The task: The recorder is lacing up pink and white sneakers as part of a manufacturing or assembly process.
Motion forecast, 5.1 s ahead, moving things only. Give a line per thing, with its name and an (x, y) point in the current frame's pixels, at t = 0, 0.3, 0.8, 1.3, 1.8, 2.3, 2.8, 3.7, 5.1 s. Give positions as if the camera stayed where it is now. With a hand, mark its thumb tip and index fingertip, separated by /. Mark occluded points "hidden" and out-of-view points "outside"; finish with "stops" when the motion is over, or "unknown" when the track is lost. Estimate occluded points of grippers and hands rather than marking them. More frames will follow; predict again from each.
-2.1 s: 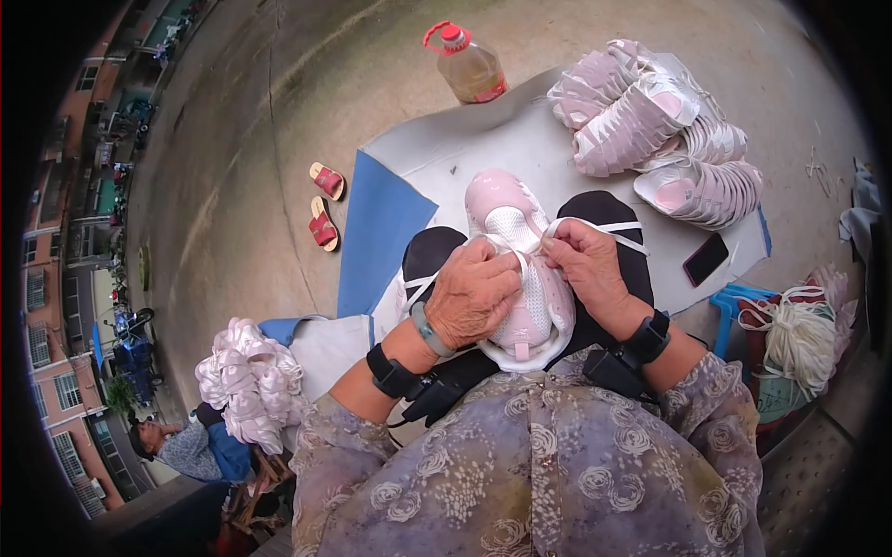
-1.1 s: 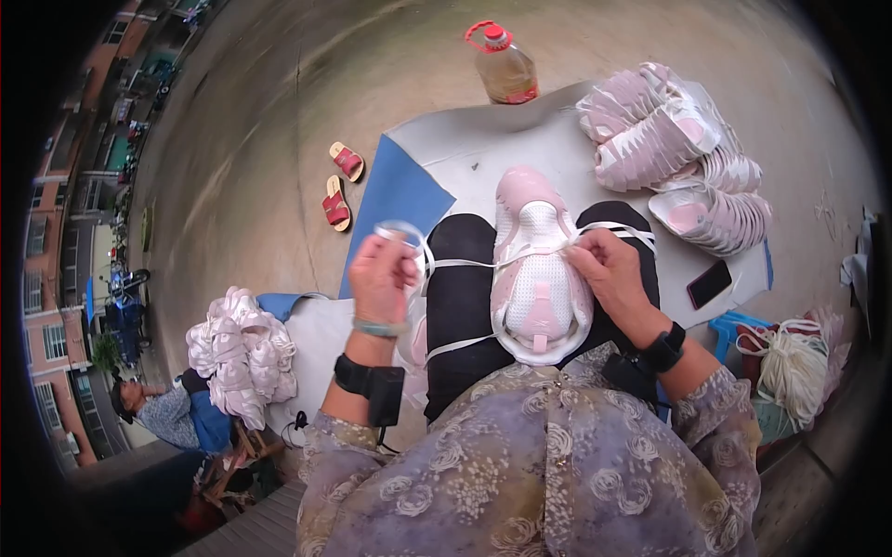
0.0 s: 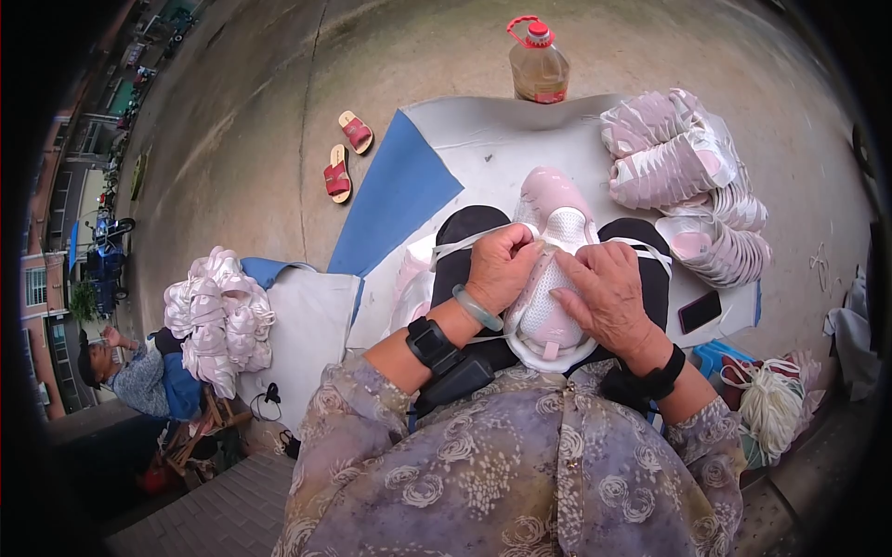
pink and white sneaker upper: (552, 270) (554, 272) (558, 277) (550, 284) stops
white shoelace: (546, 245) (554, 246) (561, 253) (543, 252) (541, 245) (538, 242) (535, 241) (532, 261) (558, 269)
left hand: (538, 246)/(531, 253) (546, 251)/(542, 249) (554, 264)/(551, 260) (537, 260)/(521, 250) (535, 284)/(529, 247) (528, 274)/(526, 257) (520, 274)/(514, 259) (523, 271)/(533, 265) (528, 275)/(526, 255)
right hand: (563, 296)/(563, 258) (570, 290)/(563, 255) (571, 303)/(568, 268) (566, 287)/(558, 263) (557, 274)/(552, 258) (542, 279)/(543, 259) (538, 281)/(542, 259) (545, 276)/(544, 261) (620, 325)/(625, 305)

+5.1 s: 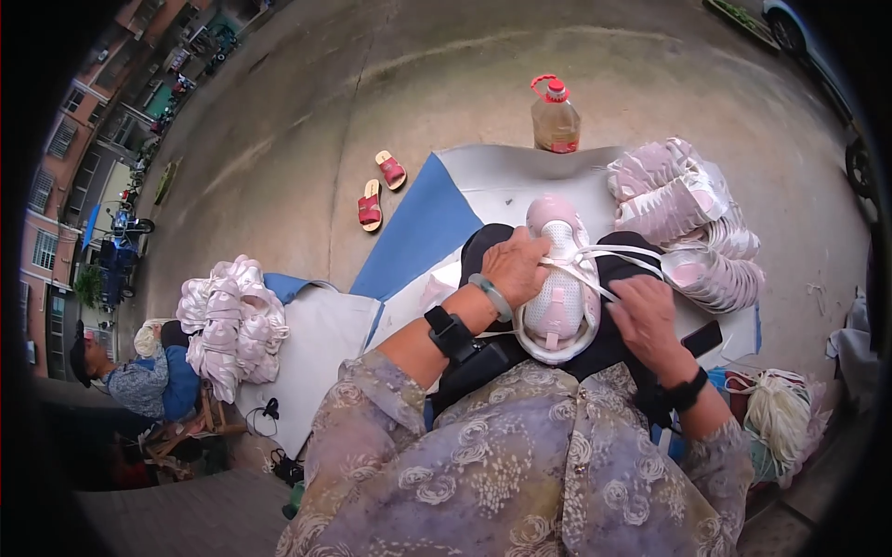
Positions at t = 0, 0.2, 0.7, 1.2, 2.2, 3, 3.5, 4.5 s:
white shoelace: (569, 262) (565, 260) (561, 266) (570, 260) (590, 269) (600, 259) (591, 267) (563, 271)
left hand: (543, 270)/(542, 255) (539, 261)/(536, 254) (542, 281)/(536, 270) (549, 264)/(537, 248) (574, 271)/(553, 212) (589, 273)/(584, 267) (566, 302)/(556, 299) (224, 304)/(230, 307)
right hand: (624, 309)/(626, 289) (597, 294)/(598, 286) (669, 416)/(668, 421) (638, 307)/(641, 301) (600, 283)/(605, 270) (603, 275)/(601, 275) (599, 285)/(606, 279) (594, 259)/(591, 259)

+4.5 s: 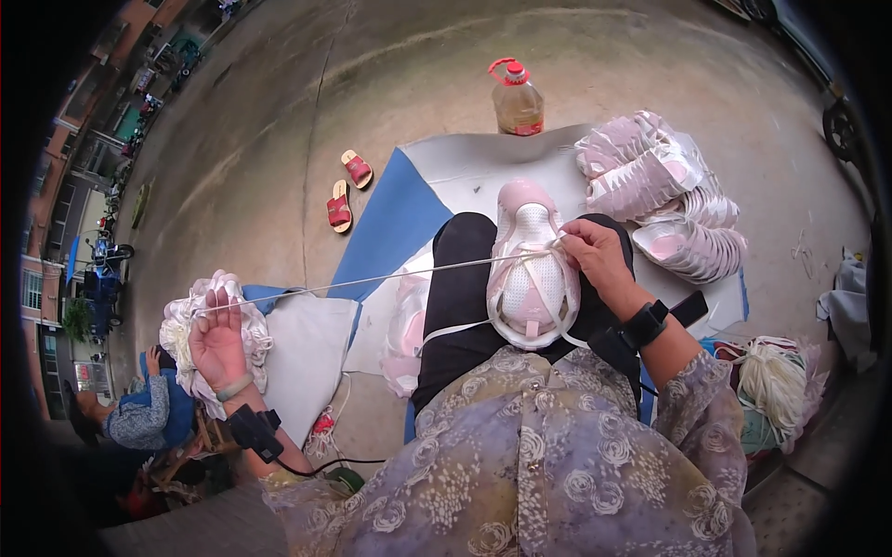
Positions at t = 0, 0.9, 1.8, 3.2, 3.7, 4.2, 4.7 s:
white shoelace: (530, 255) (525, 265) (495, 279) (488, 271) (534, 267) (534, 238) (537, 239)
left hand: (198, 323)/(204, 325) (233, 360)/(239, 371) (347, 181)/(336, 157) (425, 173)/(428, 175) (517, 174)/(524, 173) (524, 192)/(533, 193) (520, 199)/(529, 207)
right hand: (562, 240)/(559, 239) (570, 259)/(569, 252) (560, 347)/(579, 336) unknown

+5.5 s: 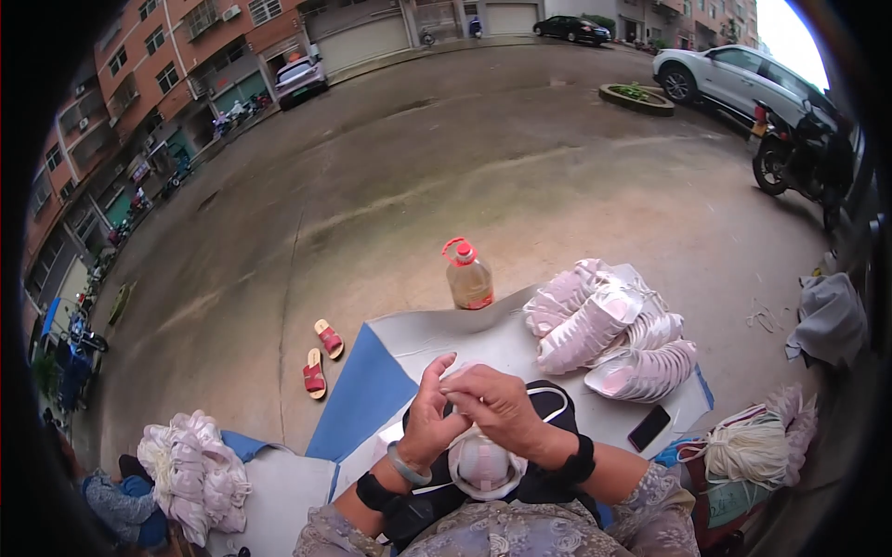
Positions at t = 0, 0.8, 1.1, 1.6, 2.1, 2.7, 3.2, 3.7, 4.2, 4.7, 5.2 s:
pink and white sneaker upper: (485, 447) (485, 447) (489, 417) (479, 416) (480, 418) (485, 419) (486, 418) (490, 416) (494, 418) (496, 419) (497, 425)
white shoelace: (477, 427) (490, 427) (491, 426) (475, 429) (476, 425) (477, 426) (484, 414) (489, 412) (497, 414) (494, 417) (492, 425)
left hand: (475, 402)/(458, 362) (534, 500)/(519, 500) (509, 495)/(499, 496) (531, 498)/(514, 498) (534, 494)/(518, 497) (538, 498)/(516, 499) (530, 495)/(515, 500) (527, 496)/(509, 501) (528, 495)/(513, 500) (530, 485)/(511, 493) (542, 528)/(525, 523)
right hand: (459, 394)/(453, 387) (584, 345)/(593, 347) (478, 390)/(499, 364) (490, 424)/(491, 423) (496, 418)/(499, 418) (492, 420)/(492, 414) (497, 410)/(497, 405) (513, 424)/(511, 415) (525, 407)/(528, 408) (494, 387)/(513, 381) (485, 389)/(508, 379)

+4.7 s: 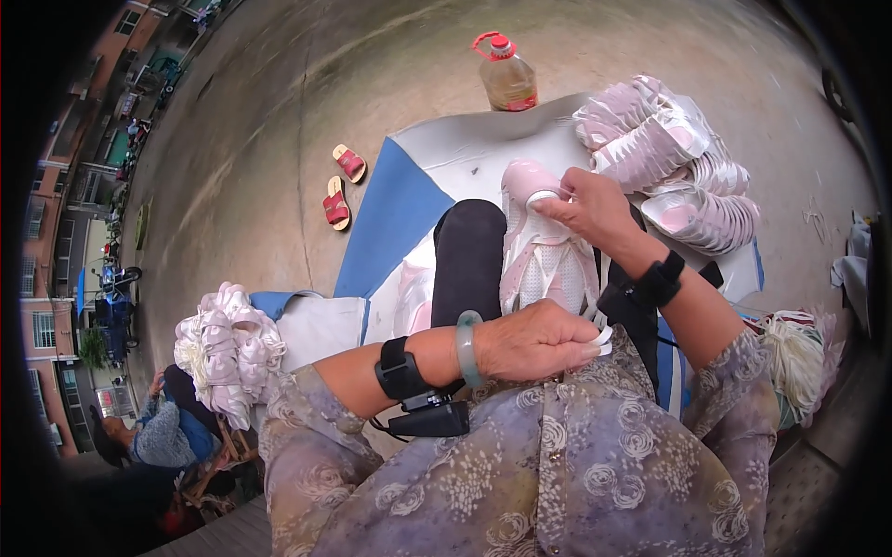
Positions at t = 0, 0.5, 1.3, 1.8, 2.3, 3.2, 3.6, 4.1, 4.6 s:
white shoelace: (549, 244) (547, 255) (539, 251) (525, 239) (538, 245) (554, 261) (556, 281) (565, 309) (541, 250)
left hand: (594, 354)/(567, 360) (605, 425)/(583, 411) (598, 392)/(584, 382) (602, 408)/(597, 397) (598, 417)/(605, 405) (590, 428)/(611, 417) (552, 329)/(566, 287) (534, 317)/(535, 312) (356, 287)/(358, 293)
right hand: (545, 203)/(568, 197) (532, 206)/(561, 195) (574, 274)/(580, 247) (582, 276)/(587, 244) (552, 242)/(562, 247) (544, 295)/(537, 286) (576, 360)/(573, 359) (627, 332)/(614, 329) (689, 277)/(693, 281)

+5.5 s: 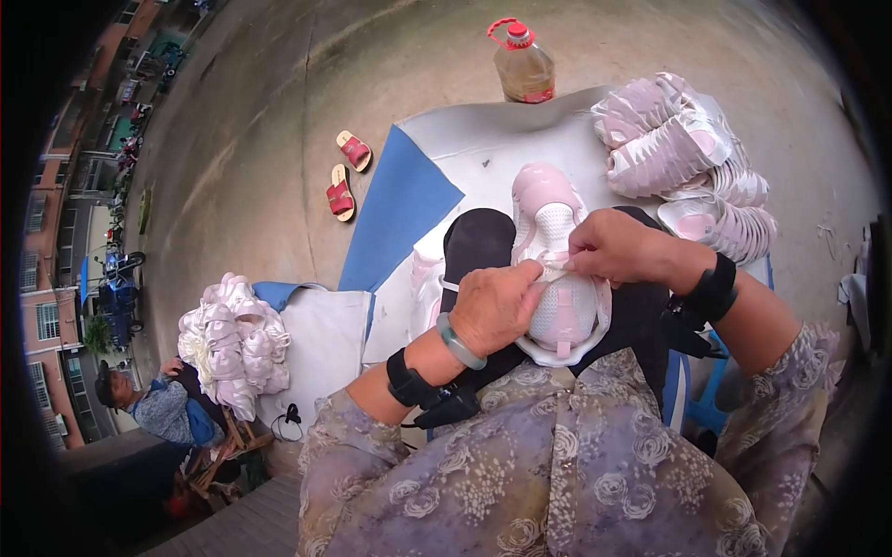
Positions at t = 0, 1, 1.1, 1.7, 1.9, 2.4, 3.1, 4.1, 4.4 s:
left hand: (542, 288)/(538, 276) (519, 275)/(507, 284) (512, 272)/(500, 279) (403, 303)/(405, 296) (297, 291)/(296, 298) (325, 261)/(326, 277) (510, 259)/(514, 272) (511, 256)/(507, 261) (526, 257)/(517, 257)
right hand: (570, 266)/(587, 272) (601, 288)/(595, 274) (597, 288)/(592, 276) (727, 302)/(728, 300) (803, 311)/(802, 317) (729, 270)/(727, 282) (611, 253)/(602, 249) (602, 275)/(600, 271) (605, 274)/(602, 266)

